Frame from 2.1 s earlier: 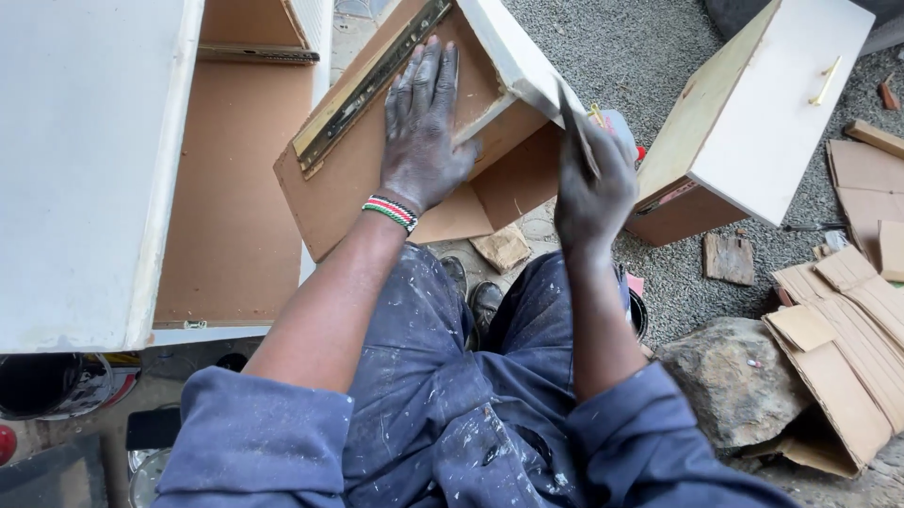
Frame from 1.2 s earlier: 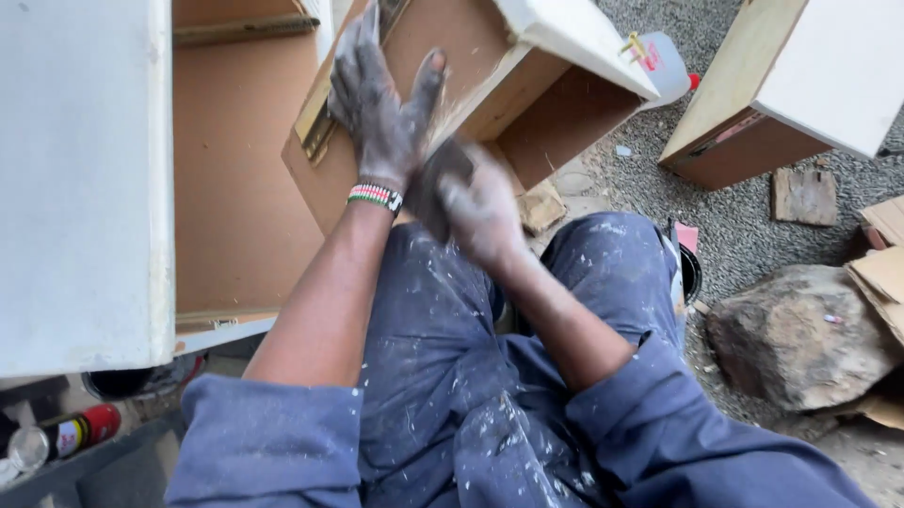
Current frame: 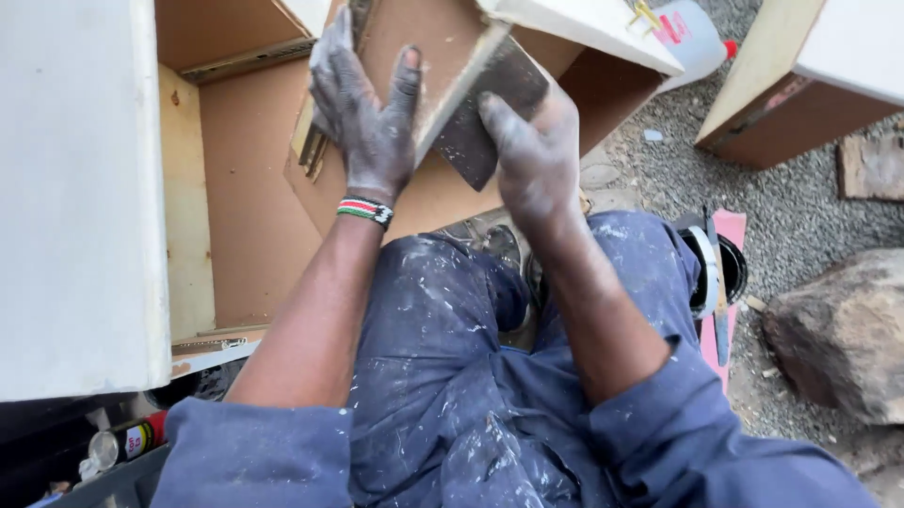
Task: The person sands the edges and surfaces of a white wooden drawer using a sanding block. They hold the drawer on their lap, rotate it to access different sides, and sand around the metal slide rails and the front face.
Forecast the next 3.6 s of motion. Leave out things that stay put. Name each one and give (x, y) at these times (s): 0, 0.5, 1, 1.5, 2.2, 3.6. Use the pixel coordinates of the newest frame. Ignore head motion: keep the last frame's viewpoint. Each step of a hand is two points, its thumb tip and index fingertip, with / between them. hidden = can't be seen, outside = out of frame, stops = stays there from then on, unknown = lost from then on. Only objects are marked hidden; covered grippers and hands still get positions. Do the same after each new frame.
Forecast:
white-fronted wooden drawer: (473, 78) (469, 73) (478, 65) (476, 64) (476, 57) (451, 83)
flat dark sanding pad: (489, 113) (501, 101) (506, 85) (475, 126) (477, 121) (506, 110)
left hand: (407, 48)/(336, 5) (413, 41)/(340, 15) (418, 32)/(343, 8) (431, 28)/(359, 8) (438, 23)/outside (458, 80)/(427, 22)
right hand: (461, 115)/(455, 72) (464, 112)/(473, 73) (464, 108)/(474, 66) (454, 134)/(448, 119) (464, 131)/(464, 115) (530, 112)/(521, 115)

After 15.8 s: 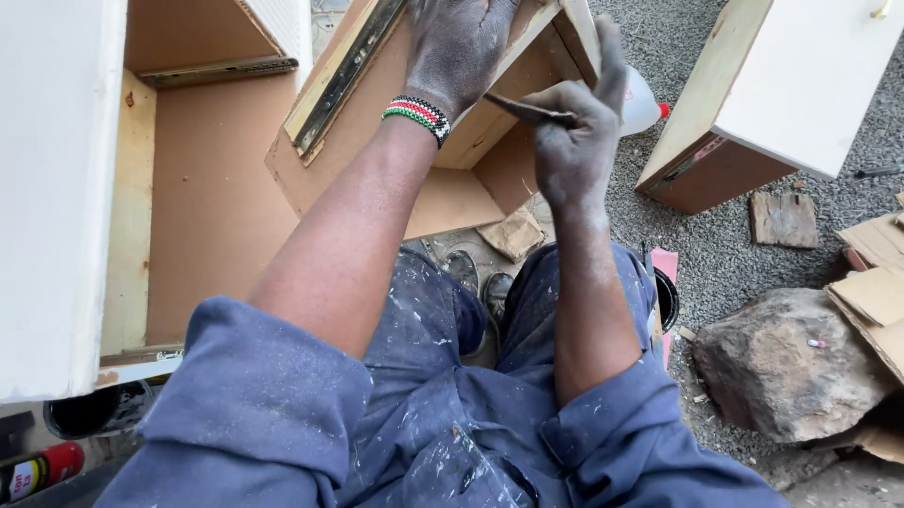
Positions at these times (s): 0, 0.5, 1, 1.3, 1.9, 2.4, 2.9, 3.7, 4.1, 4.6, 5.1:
white-fronted wooden drawer: (459, 85) (454, 86) (442, 94) (433, 107) (409, 107) (411, 101) (405, 99) (414, 97) (412, 91) (399, 100) (404, 111)
flat dark sanding pad: (530, 110) (528, 110) (506, 115) (494, 123) (494, 137) hidden hidden hidden (504, 126) (485, 104) (516, 99)
right hand: (536, 110)/(523, 108) (536, 111)/(520, 111) (526, 118)/(510, 117) (521, 119)/(501, 125) (498, 135)/(489, 139) (505, 95)/(500, 114) (488, 103)/(483, 123) (477, 104)/(493, 137) (477, 113)/(492, 135) (489, 118)/(477, 96) (525, 111)/(522, 96)

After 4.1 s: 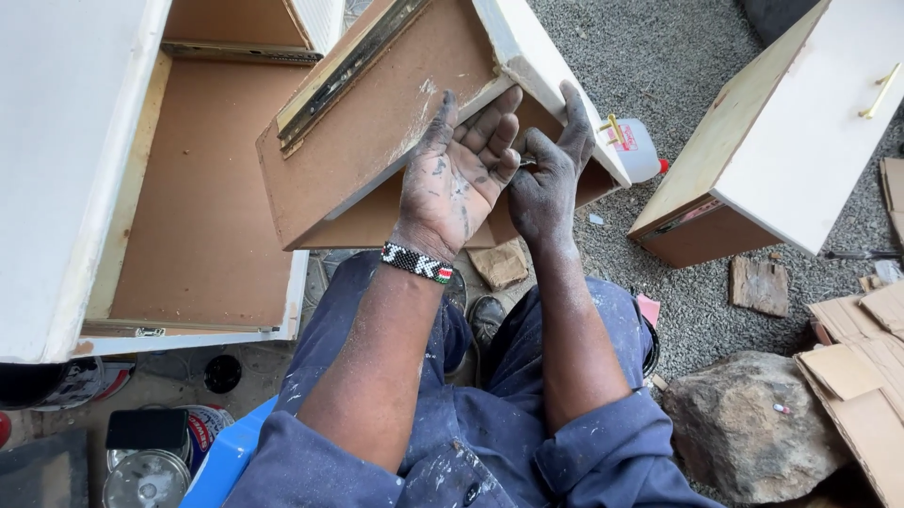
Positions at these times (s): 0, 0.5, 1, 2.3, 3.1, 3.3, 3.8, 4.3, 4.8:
white-fronted wooden drawer: (449, 113) (434, 119) (432, 129) (519, 104) (500, 106) (479, 109) (466, 116) (444, 116) (426, 124)
flat dark sanding pad: (528, 161) (514, 137) (539, 137) (473, 179) (482, 170) (440, 191) (478, 164) (429, 176) (389, 187)
left hand: (447, 99)/(502, 91) (442, 105)/(470, 106) (381, 169)/(393, 165) (374, 187)/(374, 202) (337, 191)/(361, 210) (322, 202)/(351, 218) (304, 209)/(337, 215) (310, 179)/(291, 142) (405, 44)/(361, 5)
right hand: (506, 145)/(516, 167) (516, 150)/(509, 128) (546, 150)/(546, 135) (467, 176)/(480, 160) (466, 179)/(477, 165) (423, 196)/(436, 187) (452, 168)/(464, 146) (410, 188)/(419, 171) (363, 207)/(367, 189)

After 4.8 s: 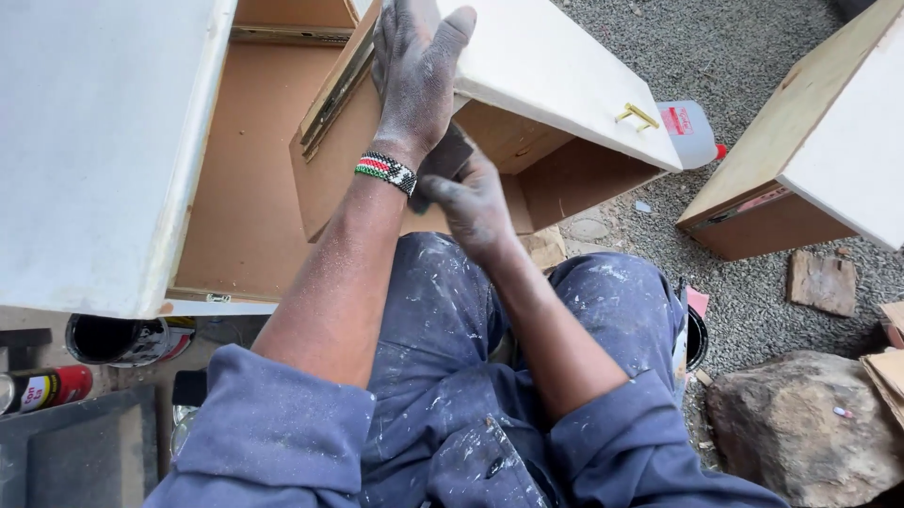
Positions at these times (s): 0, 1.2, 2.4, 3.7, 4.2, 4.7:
white-fronted wooden drawer: (480, 99) (488, 113) (479, 125) (476, 128) (473, 126) (479, 134)
flat dark sanding pad: (442, 162) (448, 177) (462, 179) (521, 165) (566, 167) (546, 164)
left hand: (465, 14)/outside (433, 66)/(373, 5) (444, 68)/(386, 33) (447, 66)/(410, 22) (452, 66)/(404, 20) (442, 110)/(447, 70)
right hand: (416, 182)/(421, 164) (421, 201)/(422, 174) (430, 200)/(437, 157) (523, 162)/(524, 134) (561, 166)/(563, 148) (546, 160)/(545, 136)

